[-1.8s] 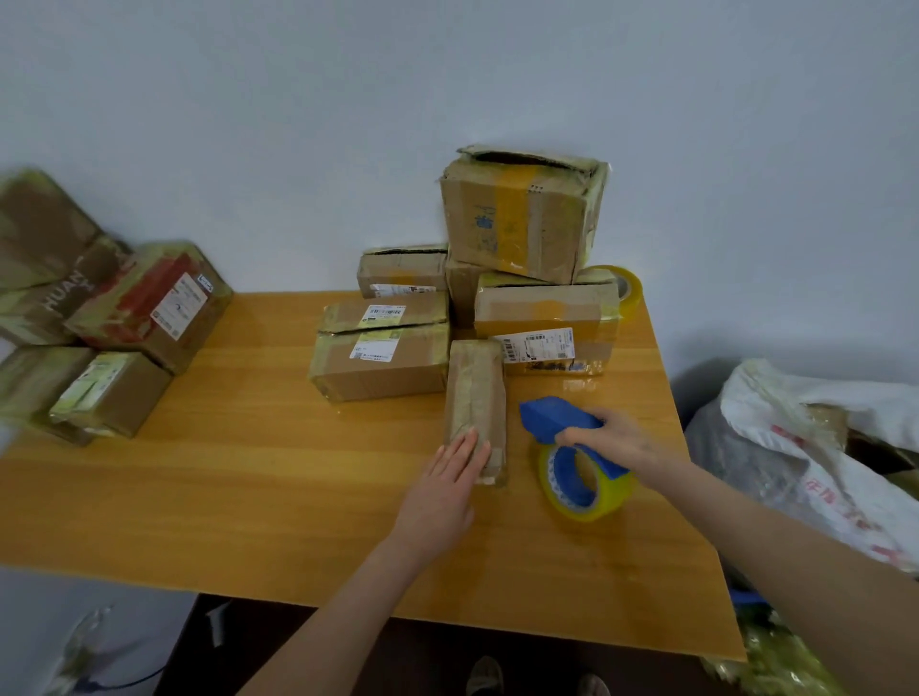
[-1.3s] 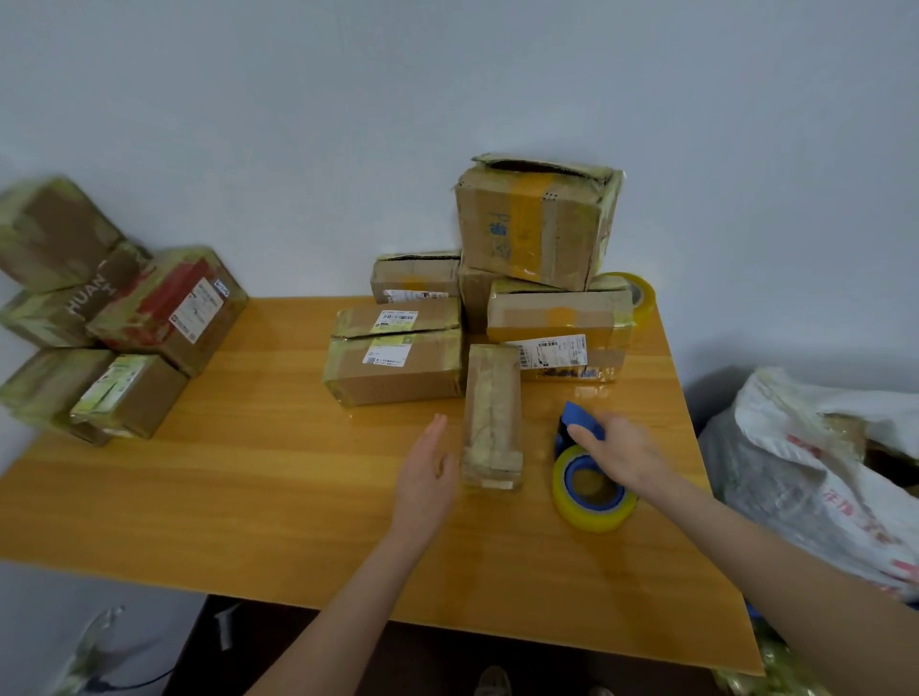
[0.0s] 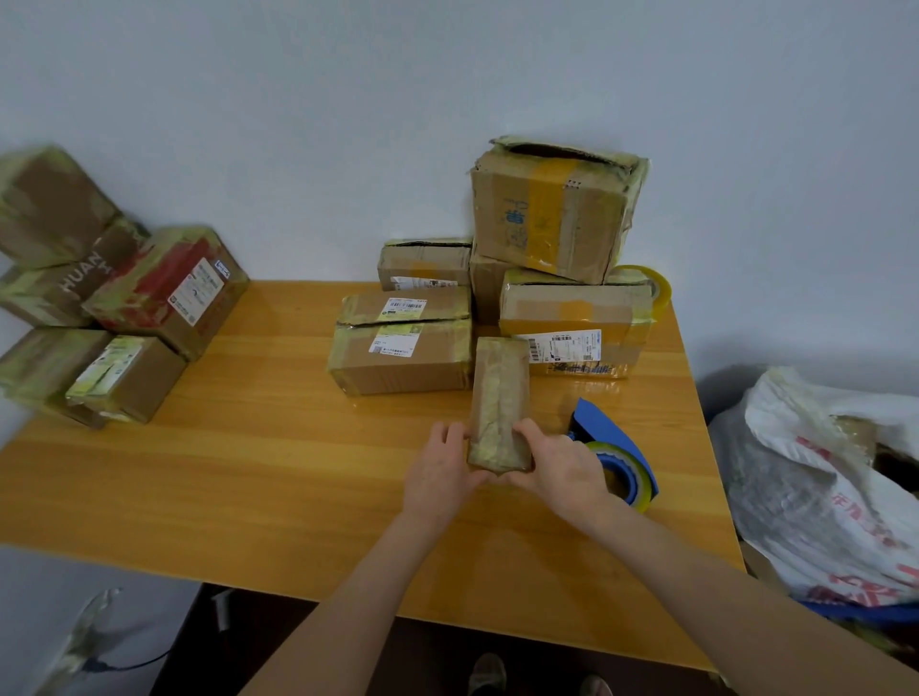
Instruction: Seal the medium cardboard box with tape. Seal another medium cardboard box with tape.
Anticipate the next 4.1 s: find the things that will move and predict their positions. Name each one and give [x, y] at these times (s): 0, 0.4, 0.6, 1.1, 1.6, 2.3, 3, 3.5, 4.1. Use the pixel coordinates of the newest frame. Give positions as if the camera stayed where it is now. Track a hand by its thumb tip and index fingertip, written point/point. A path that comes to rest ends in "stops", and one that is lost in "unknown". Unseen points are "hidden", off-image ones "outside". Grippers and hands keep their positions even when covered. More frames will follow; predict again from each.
narrow cardboard box: [501, 403] [500, 407] [500, 406] [501, 406] [500, 406] [369, 347] [108, 225] [106, 214] [114, 237]
left hand: [497, 471]/[467, 430] [482, 472]/[471, 448] [487, 467]/[473, 448] [479, 437]/[476, 442] [489, 437]/[476, 421] [331, 411]/[324, 392] [41, 237]/[46, 231] [20, 206]/[41, 198] [270, 280]/[272, 268]
right hand: [495, 471]/[516, 422] [511, 483]/[513, 432] [512, 478]/[515, 432] [494, 464]/[514, 428] [499, 448]/[520, 458] [340, 434]/[392, 388] [47, 245]/[89, 234] [62, 244]/[94, 238] [283, 279]/[310, 259]

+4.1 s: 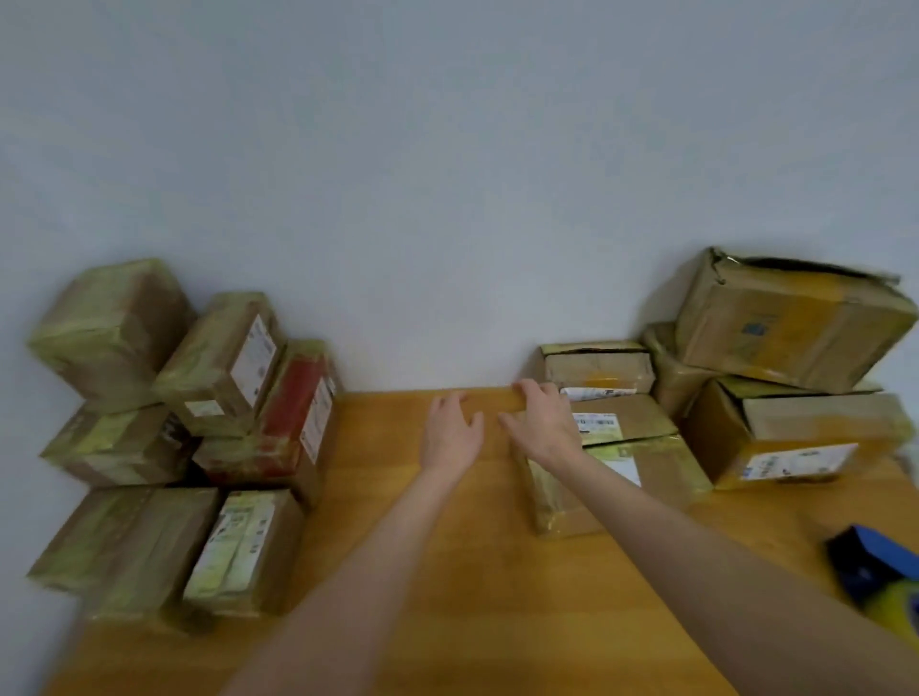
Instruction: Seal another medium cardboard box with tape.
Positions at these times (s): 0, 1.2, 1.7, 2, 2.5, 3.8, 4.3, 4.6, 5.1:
blue tape dispenser with tape roll: [883, 577] [883, 577] [900, 607] outside [849, 533] [847, 532] [832, 540] [817, 549] [814, 547]
medium cardboard box with split white label: [620, 462] [759, 602] [770, 606] [786, 603] [845, 610] [855, 615] stops
left hand: [476, 410]/[464, 393] [679, 563]/[650, 578] [781, 619]/[684, 548] [795, 609]/[689, 548] [855, 640]/[747, 553] [767, 533]/[784, 546] [683, 556]/[693, 582] [672, 568]/[689, 596] [681, 580]/[644, 547]
right hand: [500, 410]/[517, 381] [874, 554]/[898, 574] outside outside outside/[880, 510] outside/[870, 497] [904, 574]/[836, 500] [879, 577]/[815, 504] [875, 583]/[811, 505]

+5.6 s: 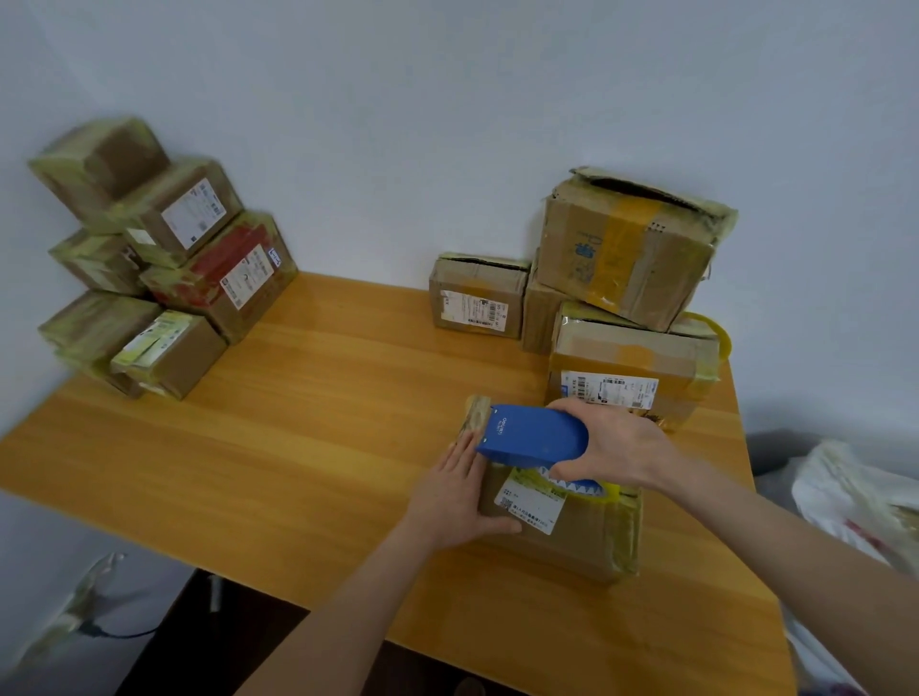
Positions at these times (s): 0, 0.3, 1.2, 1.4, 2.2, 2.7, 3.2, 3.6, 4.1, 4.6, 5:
blue tape dispenser with tape roll: [549, 448] [604, 459] [556, 461] [564, 463] [584, 470] [628, 492] [609, 486] [640, 490] [638, 510] [672, 519] [641, 514]
medium cardboard box with split white label: [543, 498] [544, 488] [505, 488] [503, 487] [502, 487] [499, 487] [492, 478] [487, 477] [488, 470] [483, 464] [484, 462]
left hand: [523, 524]/[489, 433] [520, 521]/[487, 433] [514, 494]/[490, 435] [511, 495]/[484, 434] [520, 497]/[504, 445] [512, 505]/[493, 444] [536, 504]/[509, 439] [546, 521]/[520, 451] [548, 510]/[519, 441] [563, 537]/[550, 455] [566, 540]/[552, 457]
right hand: [544, 464]/[543, 407] [598, 468]/[591, 415] [545, 472]/[550, 412] [556, 470]/[550, 412] [564, 483]/[570, 414] [629, 508]/[607, 450] [603, 507]/[598, 443] [644, 507]/[622, 450] [639, 536]/[625, 469] [676, 541]/[658, 477] [643, 531]/[625, 474]

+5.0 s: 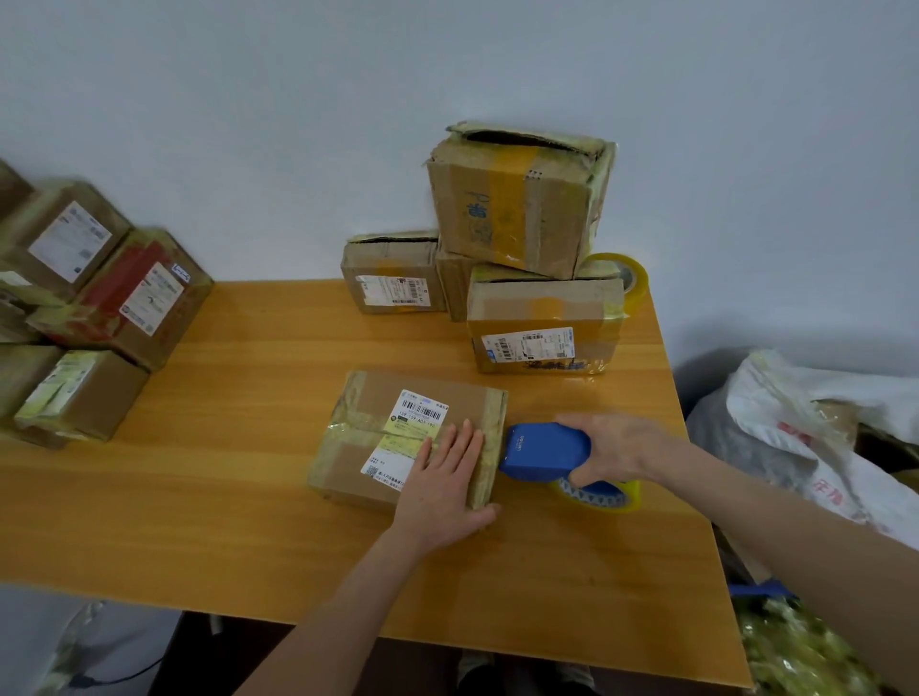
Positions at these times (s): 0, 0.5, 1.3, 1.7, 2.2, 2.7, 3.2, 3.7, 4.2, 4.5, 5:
blue tape dispenser with tape roll: [567, 461] [567, 460] [556, 421] [514, 402] [478, 373] [478, 372] [502, 384] [491, 402] [477, 402] [455, 414] [448, 430]
medium cardboard box with split white label: [408, 443] [406, 444] [387, 430] [396, 412] [402, 404] [397, 405] [381, 414] stops
left hand: [501, 501]/[478, 424] [497, 503]/[478, 425] [447, 471]/[446, 418] [433, 489]/[416, 419] [424, 431]/[403, 388] [404, 440]/[408, 389] [400, 351]/[428, 376] [424, 374]/[432, 390] [405, 397]/[410, 408] [385, 414]/[386, 420] [320, 438]/[317, 451]
right hand: [569, 476]/[551, 425] [551, 470]/[550, 442] [545, 413]/[561, 385] [507, 406]/[520, 367] [471, 380]/[488, 335] [473, 385]/[487, 338] [519, 420]/[498, 357] [509, 438]/[485, 377] [484, 433]/[470, 376] [460, 445]/[450, 379] [451, 454]/[436, 385]

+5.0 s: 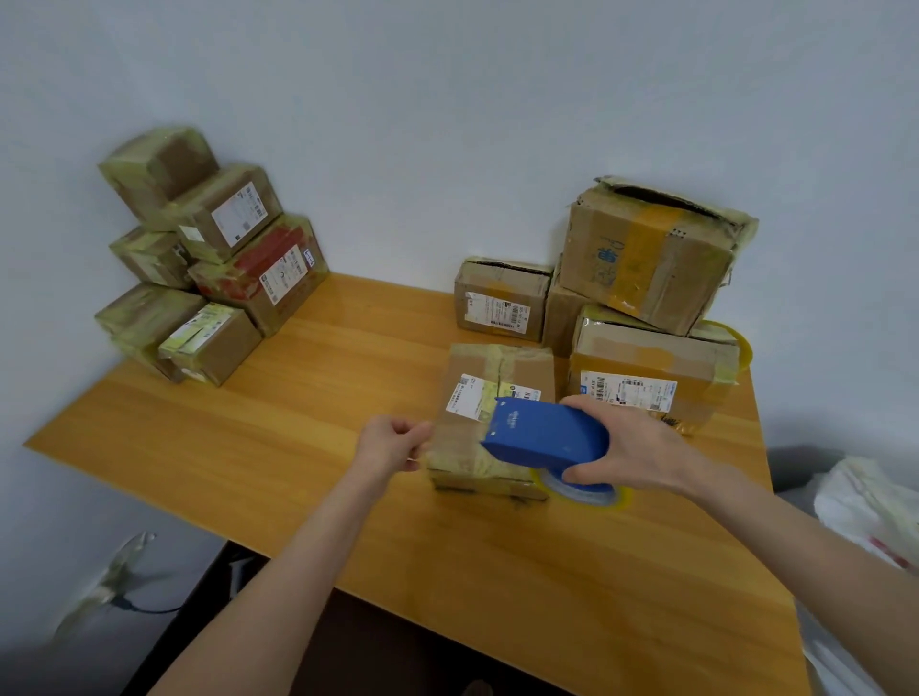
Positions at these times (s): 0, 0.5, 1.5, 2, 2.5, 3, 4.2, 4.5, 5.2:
blue tape dispenser with tape roll: [557, 446] [592, 471] [589, 479] [581, 478] [627, 495] [604, 488] [643, 488] stops
left hand: [428, 426]/[425, 437] [405, 450]/[402, 460] [408, 463]/[408, 441] [484, 509]/[498, 448] [484, 512]/[509, 450] [486, 511]/[513, 453] [487, 492]/[487, 440] [473, 478]/[460, 436] [428, 461]/[418, 451]
right hand: [559, 469]/[552, 403] [595, 493]/[584, 430] [587, 502]/[581, 442] [580, 499]/[570, 437] [633, 515]/[611, 454] [599, 497]/[584, 446] [482, 493]/[488, 443] [483, 495]/[501, 445] [519, 468]/[547, 423]

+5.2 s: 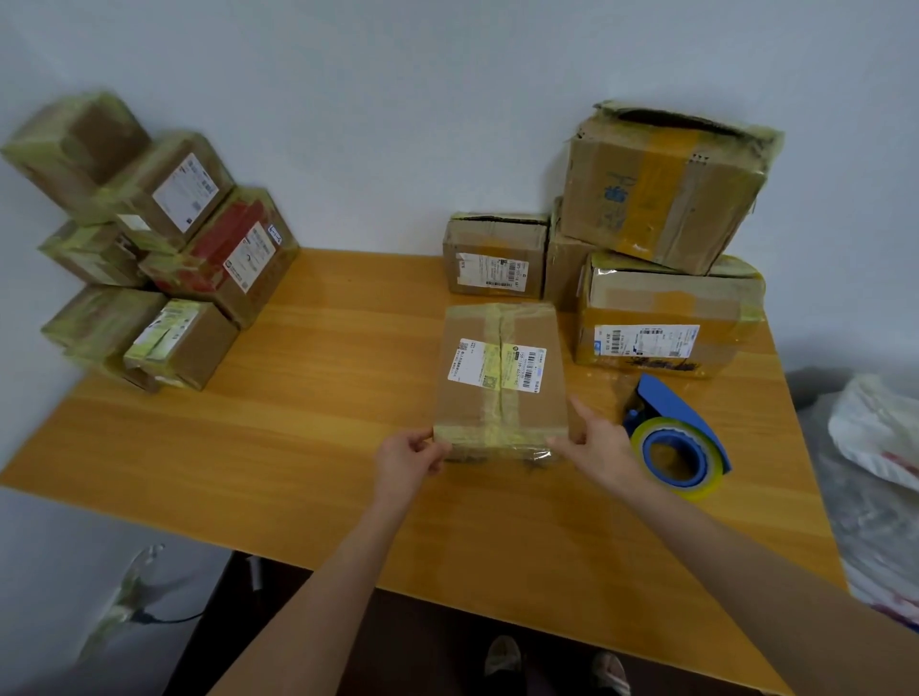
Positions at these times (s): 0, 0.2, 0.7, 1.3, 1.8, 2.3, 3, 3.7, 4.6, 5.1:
blue tape dispenser with tape roll: [676, 438] [676, 438] [676, 438] [676, 438] [676, 438] [676, 438] [669, 442] [665, 389] [609, 403] [675, 439]
medium cardboard box with split white label: [500, 379] [500, 379] [501, 375] [501, 375] [455, 370] [467, 387] [512, 374] [518, 385] stops
left hand: [446, 443]/[432, 433] [461, 445]/[439, 437] [486, 450]/[431, 413] [451, 418]/[436, 407] [473, 442]/[461, 386] [464, 425]/[406, 393] [503, 438]/[516, 402] [530, 375]/[509, 371] [481, 385]/[482, 398] [426, 424]/[427, 437]
right hand: [545, 437]/[567, 386] [521, 447]/[550, 386] [513, 445]/[549, 392] [535, 416]/[543, 391] [522, 422]/[501, 423] [498, 447]/[538, 382] [676, 448]/[701, 452] [652, 396]/[667, 361] [623, 430]/[596, 363] [684, 464]/[659, 407]

